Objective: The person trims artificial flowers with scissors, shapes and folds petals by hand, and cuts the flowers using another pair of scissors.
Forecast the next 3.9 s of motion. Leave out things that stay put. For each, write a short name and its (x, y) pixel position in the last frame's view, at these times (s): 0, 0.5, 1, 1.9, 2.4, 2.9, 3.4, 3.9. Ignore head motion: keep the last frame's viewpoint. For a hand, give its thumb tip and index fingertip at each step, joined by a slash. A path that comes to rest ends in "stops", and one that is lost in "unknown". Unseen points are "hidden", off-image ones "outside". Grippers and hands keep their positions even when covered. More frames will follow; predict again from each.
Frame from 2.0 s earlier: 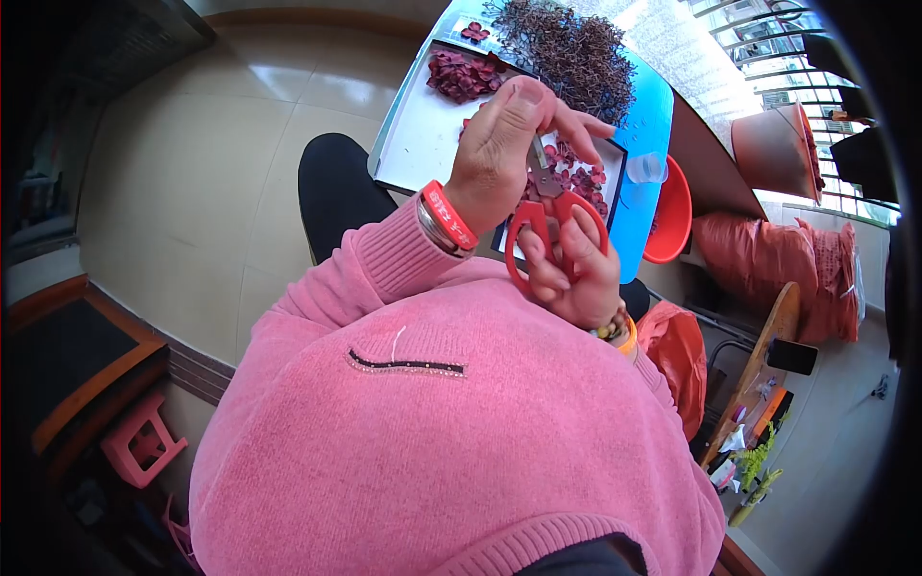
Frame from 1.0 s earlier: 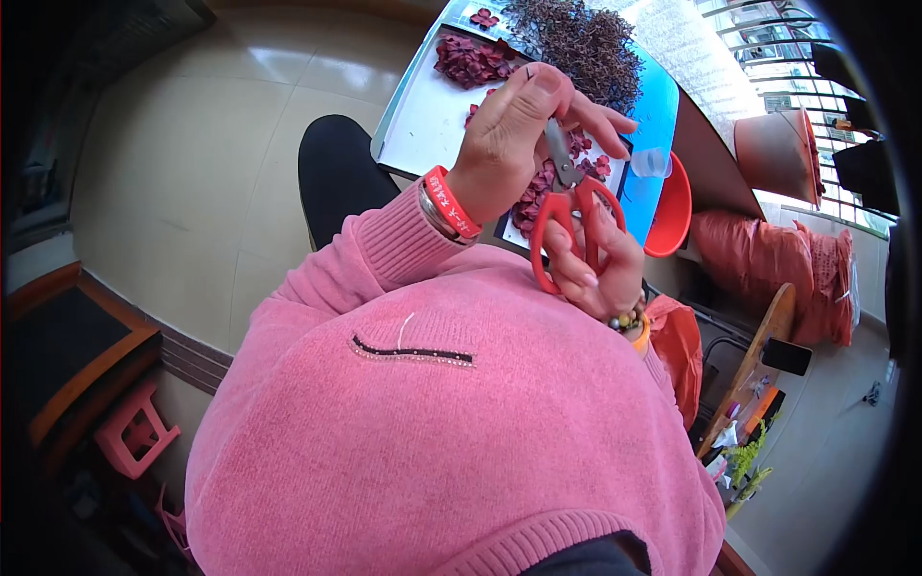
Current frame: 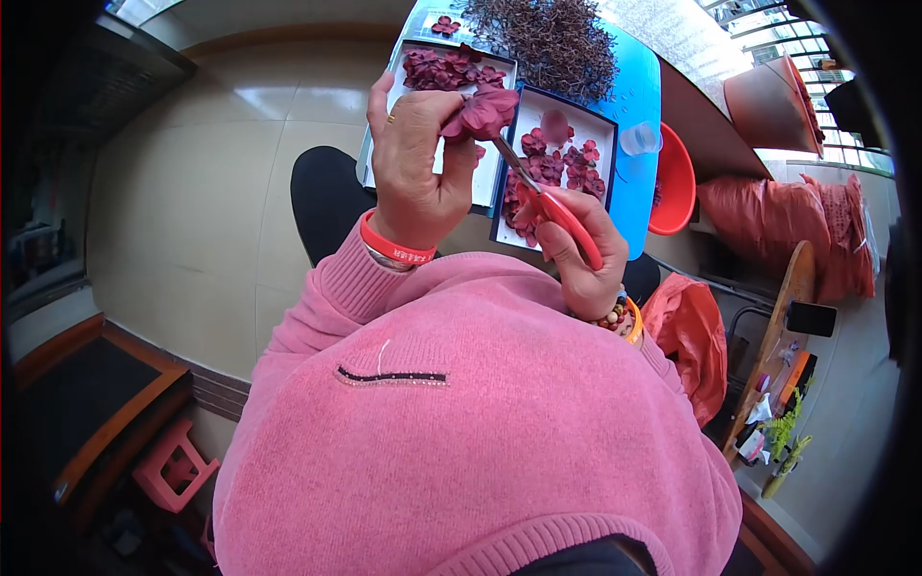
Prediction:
red-handled scissors: (545, 200) (535, 207) (532, 204) (594, 208) (645, 200) (598, 187) (597, 195) (564, 193)
burgundy artificial flower: (483, 114) (481, 123) (469, 122) (508, 124) (561, 156) hidden hidden hidden
left hand: (473, 125)/(466, 101) (472, 136)/(473, 111) (450, 132)/(451, 115) (491, 136)/(515, 146) (547, 159)/(550, 160) (443, 108)/(436, 100) (449, 91)/(437, 79) (478, 130)/(478, 117)
right hand: (546, 228)/(543, 191) (544, 232)/(553, 189) (540, 238)/(536, 201) (607, 229)/(597, 206) (645, 219)/(641, 204) (603, 211)/(601, 196) (598, 220)/(598, 206) (572, 217)/(564, 203)

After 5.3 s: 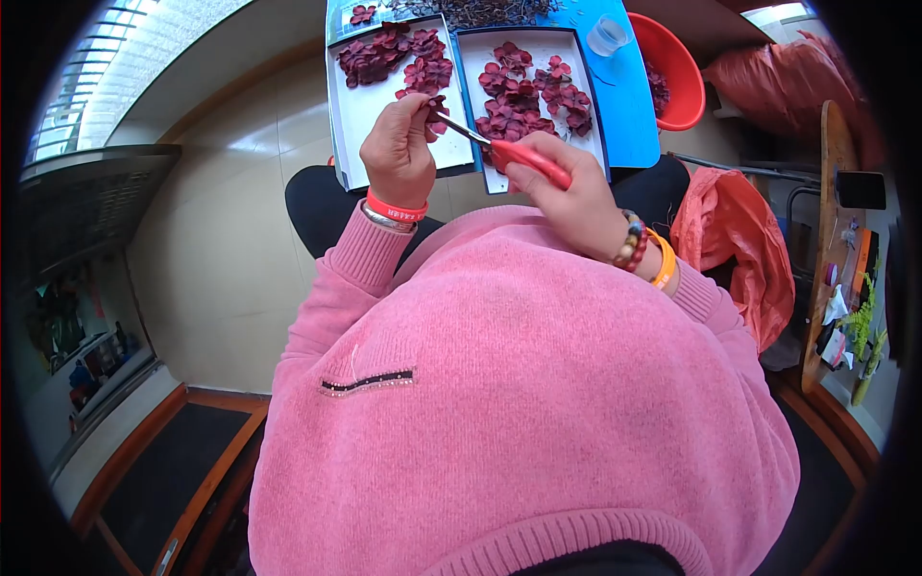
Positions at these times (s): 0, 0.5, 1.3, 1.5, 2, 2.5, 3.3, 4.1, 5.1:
red-handled scissors: (500, 148) (479, 135) (487, 148) (481, 152) (480, 141) (458, 139) (438, 130) (420, 124) (410, 136)
burgundy artificial flower: (434, 109) (419, 101) (381, 95) (385, 95) hidden hidden hidden hidden hidden
left hand: (424, 109)/(429, 96) (409, 98)/(417, 86) (305, 93)/(351, 44) (345, 75)/(408, 53) (346, 60)/(392, 84) (296, 77)/(351, 84) (280, 71)/(333, 99) (277, 76)/(332, 83) (263, 85)/(305, 113)
right hand: (515, 177)/(506, 150) (508, 163)/(501, 134) (518, 165)/(495, 149) (507, 175)/(488, 154) (514, 159)/(483, 126) (471, 156)/(462, 129) (478, 117)/(425, 138) (436, 157)/(423, 129) (455, 109)/(400, 141)

